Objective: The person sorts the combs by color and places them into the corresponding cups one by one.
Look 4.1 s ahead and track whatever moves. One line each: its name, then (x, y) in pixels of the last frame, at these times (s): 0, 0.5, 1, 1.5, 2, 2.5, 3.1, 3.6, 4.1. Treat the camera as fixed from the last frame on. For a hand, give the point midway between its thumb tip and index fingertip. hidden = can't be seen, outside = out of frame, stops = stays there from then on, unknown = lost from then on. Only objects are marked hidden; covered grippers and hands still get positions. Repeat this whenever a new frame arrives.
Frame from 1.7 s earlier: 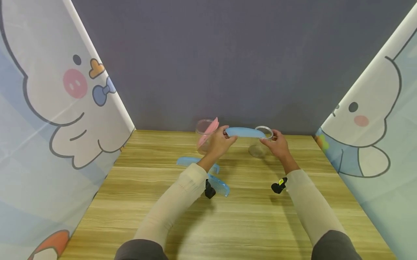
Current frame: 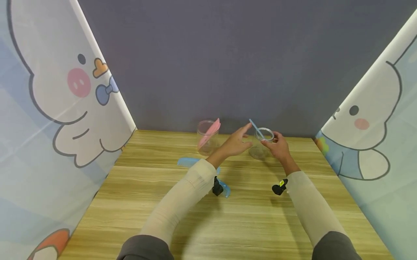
light blue comb: (193, 162) (193, 162) (193, 162) (193, 162) (193, 162) (193, 162) (193, 162) (193, 162) (204, 164)
left hand: (254, 132) (255, 134) (241, 147) (222, 154) (210, 155) (196, 158) (184, 163) stops

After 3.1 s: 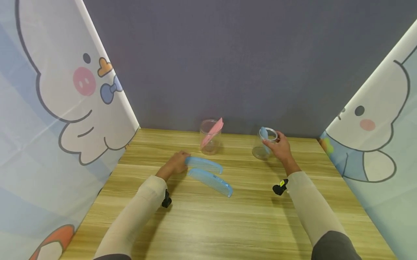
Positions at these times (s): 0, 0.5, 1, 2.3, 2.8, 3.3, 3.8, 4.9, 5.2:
light blue comb: (202, 162) (202, 162) (203, 163) (211, 158) (218, 153) (225, 148) (233, 143) (247, 134) (251, 134)
left hand: (187, 162) (187, 163) (186, 163) (197, 158) (204, 154) (210, 150) (218, 146) (234, 136) (238, 134)

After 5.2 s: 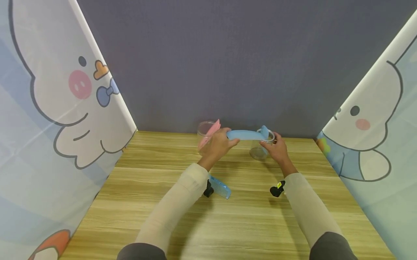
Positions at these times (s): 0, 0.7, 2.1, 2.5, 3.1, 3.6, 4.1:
light blue comb: (248, 135) (256, 132) (261, 136) stops
left hand: (235, 135) (246, 129) (243, 142) (231, 150) (216, 160) (200, 173) (195, 180)

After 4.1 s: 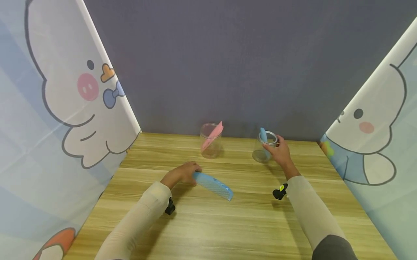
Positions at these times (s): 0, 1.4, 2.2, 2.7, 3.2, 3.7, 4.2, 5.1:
blue comb with dark spots: (213, 184) (218, 180) (222, 171) (226, 158) (231, 146) (234, 140) (240, 135) (254, 134)
left hand: (198, 181) (202, 177) (208, 169) (212, 157) (217, 147) (220, 141) (228, 135) (244, 130)

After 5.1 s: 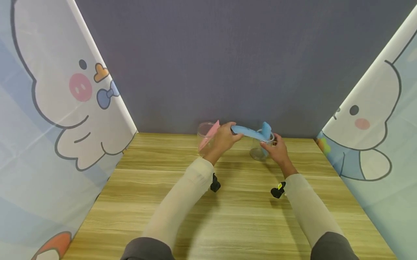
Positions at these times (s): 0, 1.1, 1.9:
blue comb with dark spots: (251, 133) (262, 135) (262, 135)
left hand: (240, 128) (254, 124) (240, 148)

